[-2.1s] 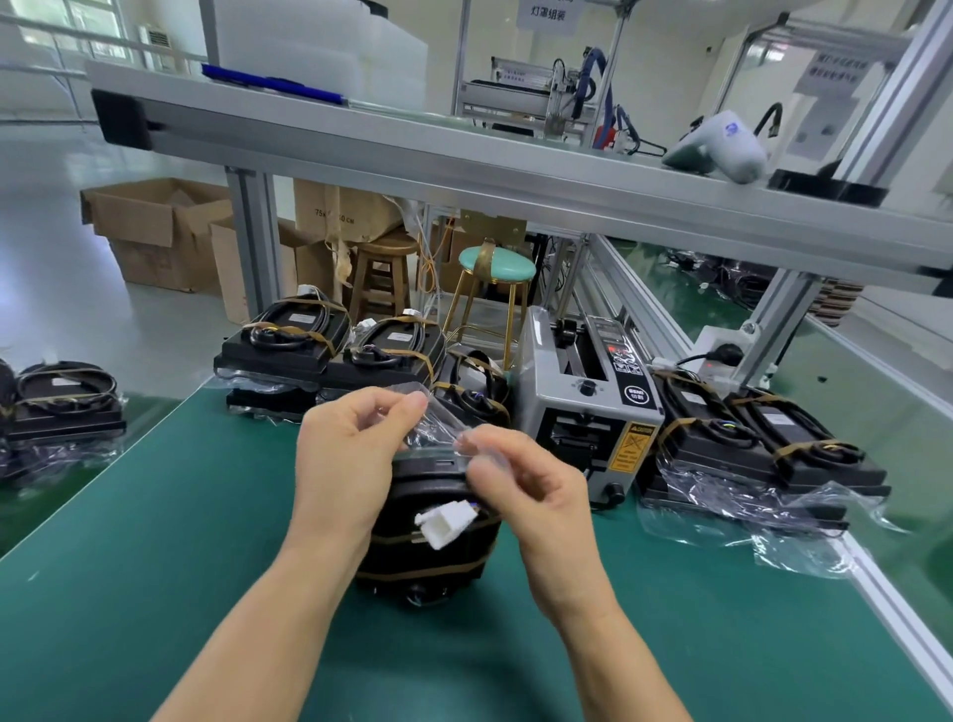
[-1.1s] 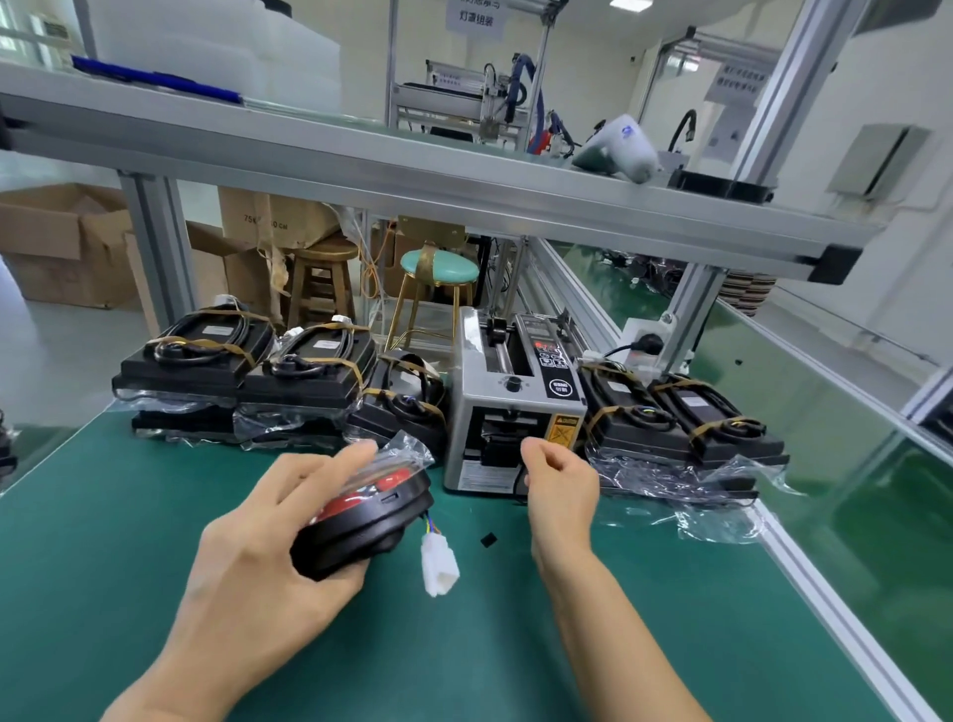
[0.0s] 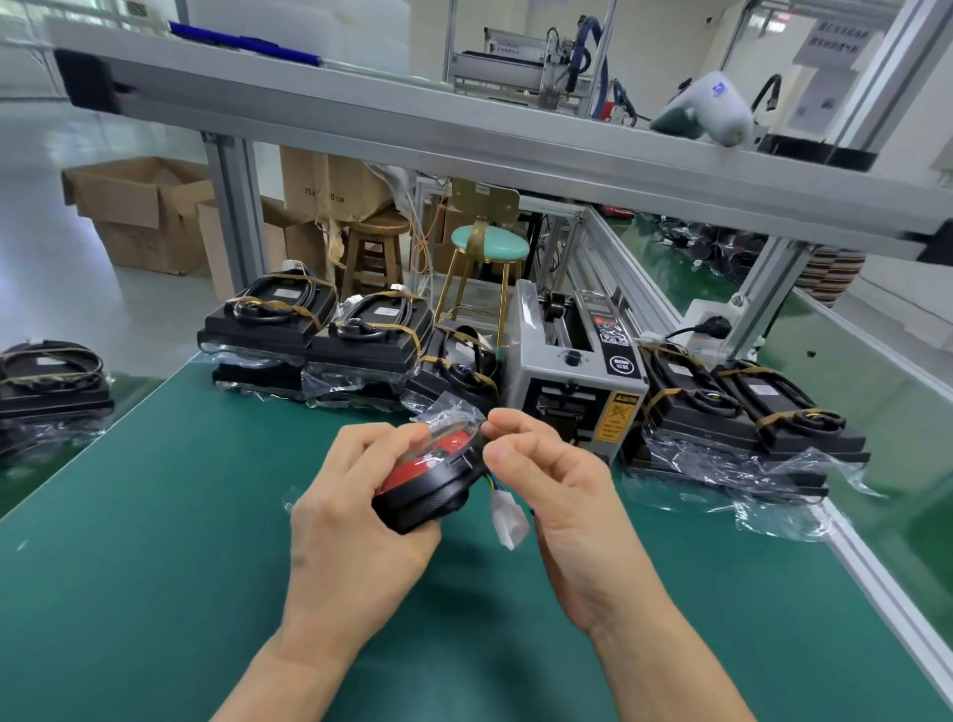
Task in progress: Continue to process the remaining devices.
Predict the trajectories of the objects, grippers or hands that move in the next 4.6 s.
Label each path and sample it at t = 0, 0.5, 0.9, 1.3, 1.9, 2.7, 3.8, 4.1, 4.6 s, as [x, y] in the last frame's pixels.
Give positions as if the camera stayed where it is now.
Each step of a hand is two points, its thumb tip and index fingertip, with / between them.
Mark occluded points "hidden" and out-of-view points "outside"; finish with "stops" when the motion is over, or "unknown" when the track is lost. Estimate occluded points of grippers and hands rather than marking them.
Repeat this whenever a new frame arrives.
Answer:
black and red tail lamp with rubber bands and white connector: [429, 481] [428, 484] [426, 486] [427, 487] [391, 496] [437, 534] [443, 529] [451, 532] [444, 537]
left hand: [421, 524]/[428, 434] [432, 523]/[433, 437] [428, 524]/[434, 437] [424, 530]/[431, 438] [397, 534]/[392, 446] [409, 484]/[417, 488] [394, 509]/[437, 472] [420, 539]/[444, 482] [425, 531]/[426, 487]
right hand: [490, 456]/[487, 467] [461, 466]/[465, 484] [459, 467]/[466, 493] [472, 461]/[489, 443] [487, 492]/[500, 433] [484, 556]/[467, 476] [439, 444]/[442, 463] [437, 454]/[440, 474] [443, 446]/[448, 468]

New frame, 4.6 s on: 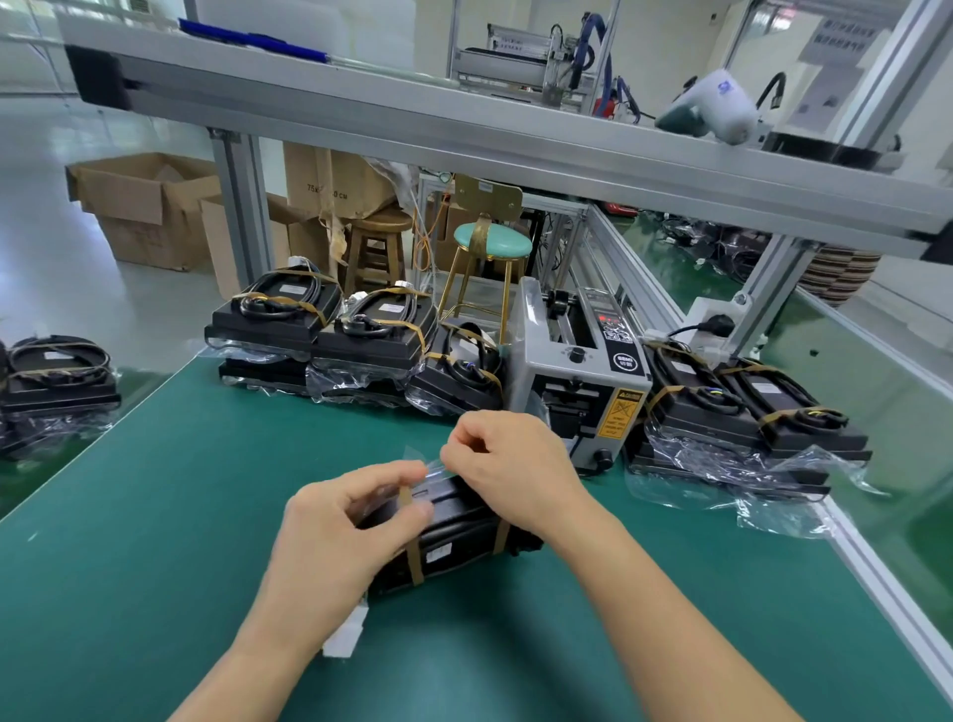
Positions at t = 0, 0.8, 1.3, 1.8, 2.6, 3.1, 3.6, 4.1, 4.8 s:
black and red tail lamp with rubber bands and white connector: [450, 530] [440, 511] [456, 512] [458, 508] [449, 527] [446, 529] [457, 526] [407, 543] [430, 540]
left hand: [431, 524]/[432, 481] [408, 569]/[411, 479] [441, 567]/[434, 489] [442, 569]/[432, 492] [450, 569]/[439, 495] [450, 567]/[441, 497] [449, 570]/[444, 497] [378, 610]/[375, 501] [504, 564]/[533, 451]
right hand: [448, 440]/[453, 462] [566, 401]/[555, 418] [574, 401]/[574, 410] [532, 408]/[526, 431] [440, 521]/[438, 535] [448, 527]/[449, 534] [437, 519]/[475, 449] [515, 520]/[506, 453] [474, 494]/[462, 475]

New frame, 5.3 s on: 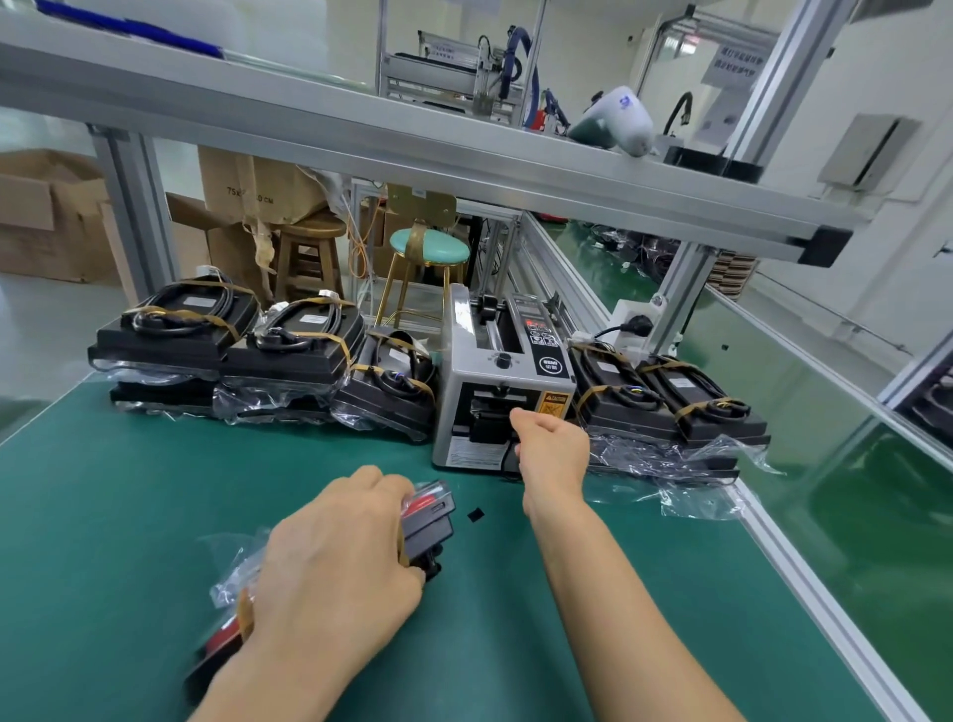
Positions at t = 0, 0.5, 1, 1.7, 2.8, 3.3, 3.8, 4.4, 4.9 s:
black and red tail lamp with rubber bands and white connector: [335, 581] [326, 574] [328, 579] [328, 582] [333, 584] [347, 524] [335, 476] [339, 475] [364, 481]
left hand: [424, 546]/[412, 490] [434, 535]/[410, 444] [442, 535]/[409, 467] [439, 542]/[407, 492] [435, 543]/[412, 496] [346, 520]/[325, 410] [330, 545]/[355, 450] [351, 544]/[342, 438] [390, 564]/[378, 472]
right hand: [512, 410]/[510, 413] [495, 410]/[499, 421] [436, 498]/[427, 506] [436, 500]/[424, 518] [435, 496]/[459, 467] [389, 571]/[425, 404] [363, 502]/[374, 412] [513, 435]/[501, 442] [501, 408]/[504, 412]

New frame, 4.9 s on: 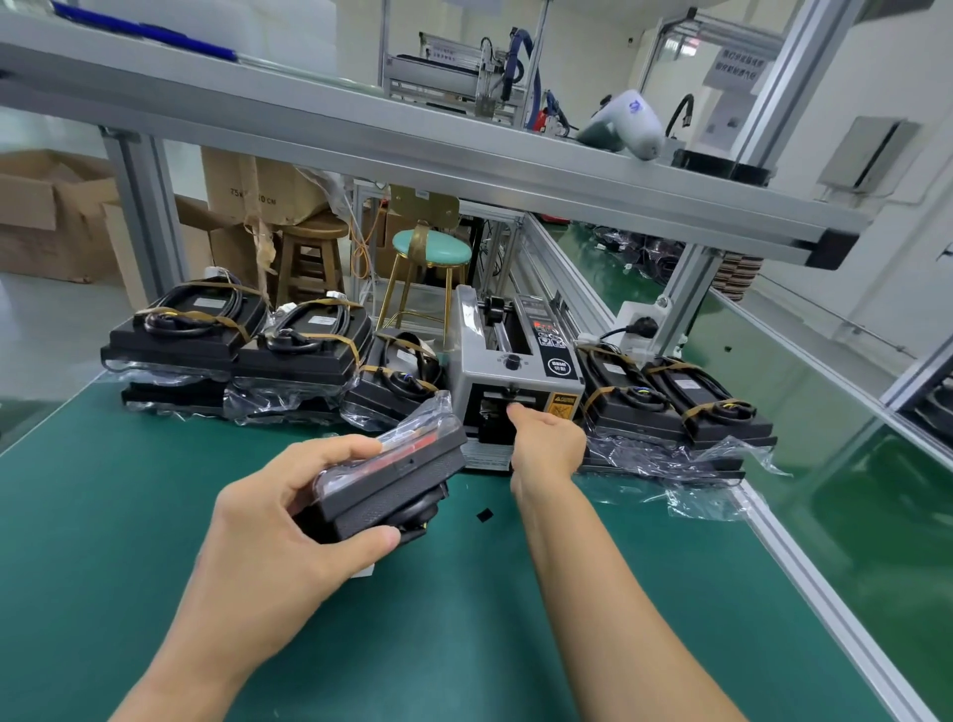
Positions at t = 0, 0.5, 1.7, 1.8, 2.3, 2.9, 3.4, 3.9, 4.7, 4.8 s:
black and red tail lamp with rubber bands and white connector: [381, 481] [380, 472] [384, 480] [374, 473] [325, 516] [344, 487] [318, 500] [336, 508] [325, 520] [325, 521]
left hand: [406, 563]/[396, 472] [416, 534]/[390, 445] [413, 533]/[385, 449] [406, 536]/[377, 449] [226, 547]/[249, 466] [231, 502]/[235, 437] [281, 587]/[255, 477] [322, 575]/[296, 489] [353, 564]/[319, 501] [352, 561]/[319, 502]
right hand: [510, 409]/[513, 413] [426, 433]/[424, 440] [389, 462]/[437, 399] [367, 474]/[425, 392] [378, 571]/[375, 455] [380, 519]/[369, 436] [395, 500]/[360, 427] [515, 409]/[511, 417] [320, 530]/[313, 541] [321, 530]/[314, 541]

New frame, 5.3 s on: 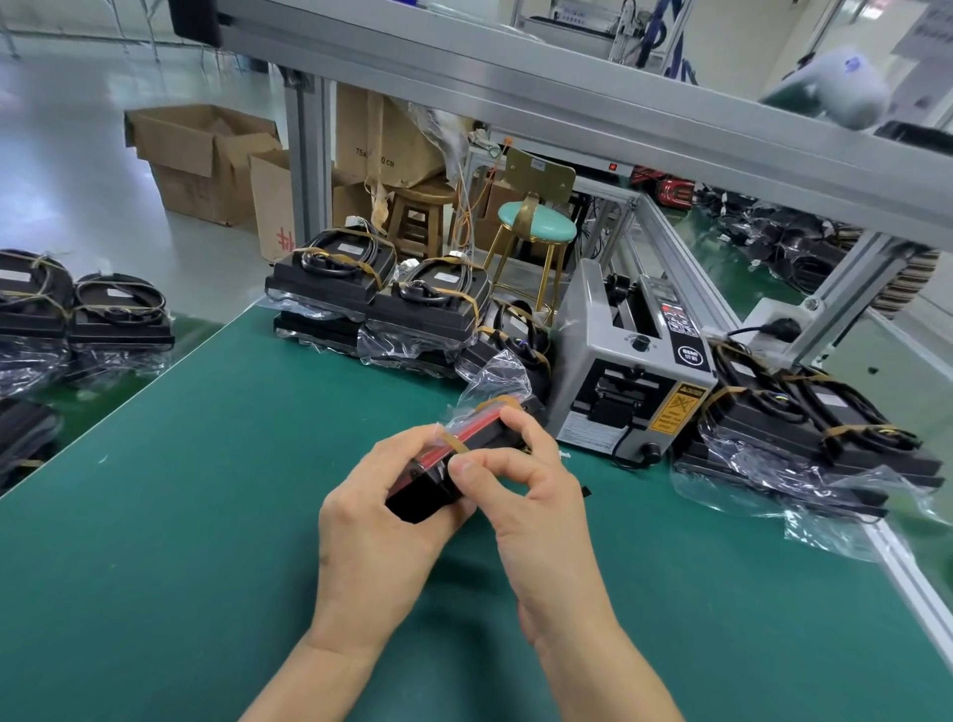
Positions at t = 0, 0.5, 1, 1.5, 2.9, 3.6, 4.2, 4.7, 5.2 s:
black and red tail lamp with rubber bands and white connector: [459, 460] [457, 463] [443, 477] [473, 501] [462, 474] [447, 494] [438, 487] [437, 492] [442, 494]
left hand: [473, 500]/[456, 438] [461, 501]/[455, 438] [414, 534]/[403, 435] [515, 511]/[584, 374] [509, 480]/[528, 414] [504, 502]/[529, 430] [479, 479]/[487, 436] stops
right hand: [446, 461]/[439, 470] [451, 457]/[493, 421] [501, 474]/[519, 410] [512, 504]/[487, 451] [535, 428]/[517, 441] [532, 432]/[513, 429] [509, 429]/[496, 444] [497, 433]/[490, 443] [498, 436]/[520, 422]

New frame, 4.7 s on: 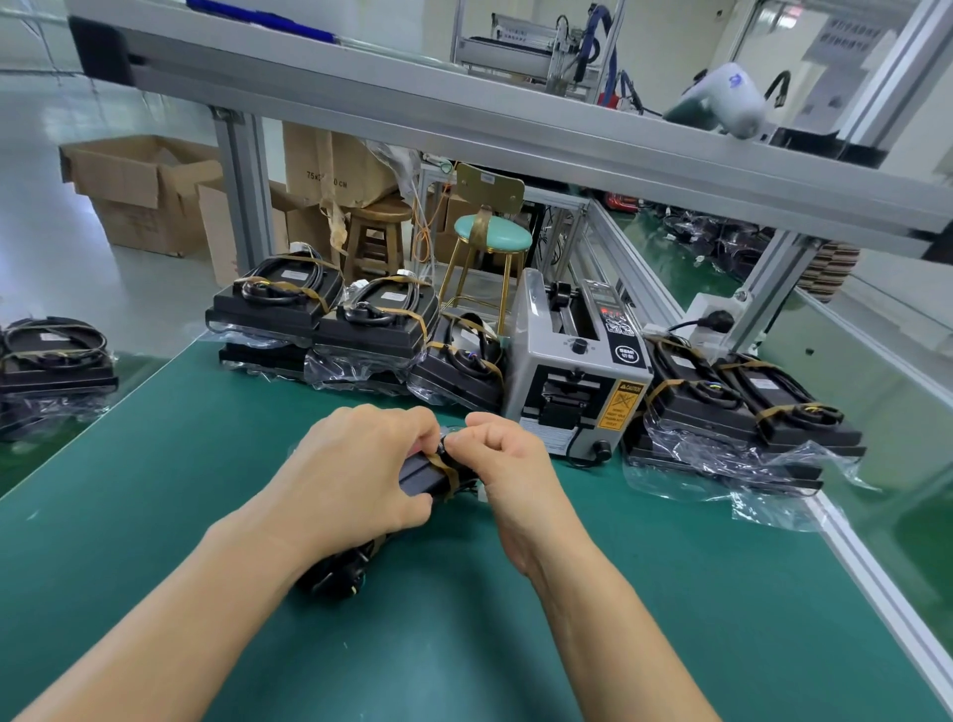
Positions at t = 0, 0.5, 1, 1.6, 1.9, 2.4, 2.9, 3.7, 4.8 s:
black and red tail lamp with rubber bands and white connector: [384, 511] [391, 513] [390, 507] [387, 505] [457, 512] [497, 528] [485, 515] [427, 502] [209, 422]
left hand: [426, 494]/[431, 451] [430, 494]/[438, 449] [422, 506]/[438, 454] [354, 519]/[353, 412] [416, 522]/[413, 398] [474, 523]/[455, 485] [452, 550]/[463, 474] [371, 523]/[359, 386] [231, 400]/[243, 389]
right hand: [443, 446]/[434, 457] [445, 449]/[464, 433] [425, 440]/[450, 418] [521, 526]/[572, 412] [483, 553]/[454, 466] [527, 580]/[497, 484] [511, 554]/[509, 436] [463, 561]/[525, 398] [198, 424]/[233, 436]

